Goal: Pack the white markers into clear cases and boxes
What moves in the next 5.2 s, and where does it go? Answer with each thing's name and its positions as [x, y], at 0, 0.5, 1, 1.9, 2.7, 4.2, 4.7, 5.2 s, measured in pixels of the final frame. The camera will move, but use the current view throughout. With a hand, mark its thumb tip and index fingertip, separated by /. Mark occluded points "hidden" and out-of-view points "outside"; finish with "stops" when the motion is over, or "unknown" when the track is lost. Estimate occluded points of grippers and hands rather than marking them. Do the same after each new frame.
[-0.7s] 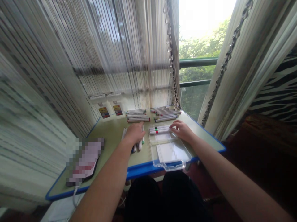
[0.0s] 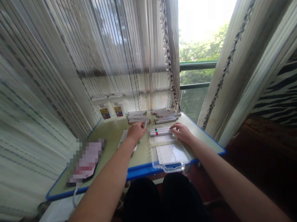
white marker with pale band: [145, 125] [161, 127] [161, 128] [153, 123] [152, 127] [162, 129] [162, 133] [162, 135]
left hand: [145, 128]/[145, 125] [156, 130]/[158, 126] [153, 133]/[156, 128] [157, 130]/[155, 128] [160, 128]/[160, 127] [154, 132]/[154, 131] [153, 135]/[153, 134] [154, 136]/[153, 137]
right hand: [171, 129]/[170, 130] [168, 130]/[167, 126] [170, 127]/[167, 127] [174, 126]/[172, 122] [165, 135]/[165, 130] [172, 129]/[171, 128] [171, 132]/[170, 131] [171, 133]/[170, 134]

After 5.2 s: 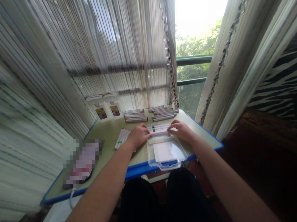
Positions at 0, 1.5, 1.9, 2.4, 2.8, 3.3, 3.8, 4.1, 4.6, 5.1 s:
white marker with purple band: hidden hidden hidden [135, 146] [135, 146] [134, 126] [144, 121] [148, 121] [151, 118] [158, 128]
left hand: [151, 134]/[150, 135] [151, 135]/[151, 137] [147, 132]/[149, 130] [140, 132]/[138, 131] [139, 132]/[139, 132] [138, 125]/[138, 125] [134, 119]/[132, 118] [140, 122]/[139, 120] [145, 123]/[143, 120] [151, 131]/[151, 130]
right hand: [168, 131]/[167, 131] [170, 132]/[168, 132] [170, 133]/[169, 133] [152, 129]/[151, 129] [158, 123]/[155, 121] [158, 125]/[156, 125] [153, 124]/[151, 126] [156, 121]/[154, 119] [159, 117]/[157, 115] [168, 127]/[166, 127]

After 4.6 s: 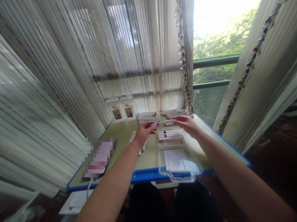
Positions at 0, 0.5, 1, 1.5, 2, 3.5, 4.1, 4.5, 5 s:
white marker with purple band: [163, 122] [171, 133] [171, 139] [172, 139] [172, 140] stops
left hand: [157, 126]/[155, 123] [163, 135]/[163, 134] [164, 140]/[163, 139] [164, 140]/[163, 139] [163, 139]/[163, 140] [165, 141]/[163, 139] [163, 141]/[164, 140] [158, 135]/[158, 129] [136, 125]/[140, 122]
right hand: [172, 121]/[170, 120] [181, 132]/[179, 132] [182, 138]/[181, 138] [182, 137]/[181, 138] [182, 138]/[181, 139] [183, 139]/[180, 139] [182, 139]/[181, 140] [182, 135]/[179, 136] [148, 140]/[143, 131]

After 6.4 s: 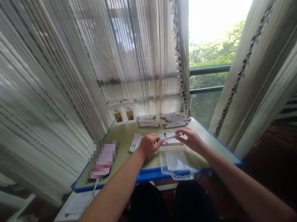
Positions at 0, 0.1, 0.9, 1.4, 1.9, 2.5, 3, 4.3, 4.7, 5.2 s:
white marker with grey band: [169, 138] [169, 138] [171, 130] [171, 128] [172, 136] [174, 142] [174, 144] stops
left hand: [163, 141]/[161, 143] [164, 140]/[162, 142] [176, 131]/[173, 131] [173, 126]/[170, 125] [164, 138]/[164, 138] [162, 143]/[164, 142] stops
right hand: [175, 137]/[174, 136] [177, 136]/[176, 136] [181, 133]/[180, 124] [181, 132]/[179, 131] [180, 137]/[179, 135] [180, 143]/[179, 141] [182, 143]/[179, 142] [182, 143]/[179, 143] stops

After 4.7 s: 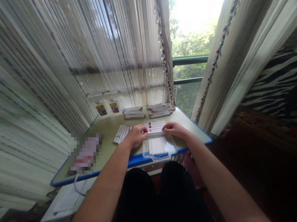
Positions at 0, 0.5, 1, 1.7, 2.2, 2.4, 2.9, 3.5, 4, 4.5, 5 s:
white marker with light cap: hidden hidden hidden hidden hidden hidden hidden [129, 142] [129, 137] [133, 129] [136, 124]
left hand: [146, 133]/[147, 134] [146, 133]/[147, 133] [146, 133]/[147, 134] [142, 132]/[146, 133] [143, 134]/[147, 136] [144, 134]/[147, 136] [144, 134]/[147, 136] [131, 128]/[134, 123] [130, 131]/[134, 129] [130, 130]/[134, 128] [129, 125]/[133, 121]
right hand: [164, 131]/[162, 131] [165, 131]/[164, 132] [165, 131]/[164, 131] [164, 131]/[163, 132] [164, 131]/[163, 132] [164, 131]/[163, 132] [165, 130]/[164, 131] [163, 131]/[160, 131] [128, 147]/[129, 141] [137, 131]/[135, 130] [144, 123]/[142, 123]

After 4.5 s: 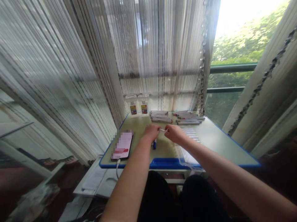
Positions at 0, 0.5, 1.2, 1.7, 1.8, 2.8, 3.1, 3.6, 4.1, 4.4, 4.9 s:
white marker with light cap: [163, 130] [168, 125] [180, 124] [177, 123] [173, 121] [161, 118] [160, 124] [164, 129] [169, 131] [172, 130] [176, 131]
left hand: [158, 130]/[162, 129] [160, 126]/[163, 123] [170, 130]/[170, 129] [168, 130]/[167, 130] [165, 128]/[165, 130] [164, 127]/[162, 128] [163, 129]/[162, 127] [171, 135]/[168, 135] [172, 133]/[172, 131] [173, 131]/[169, 129] [175, 133]/[174, 128]
right hand: [167, 133]/[165, 131] [176, 126]/[173, 126] [203, 132]/[201, 132] [203, 134]/[200, 136] [202, 135]/[199, 136] stops

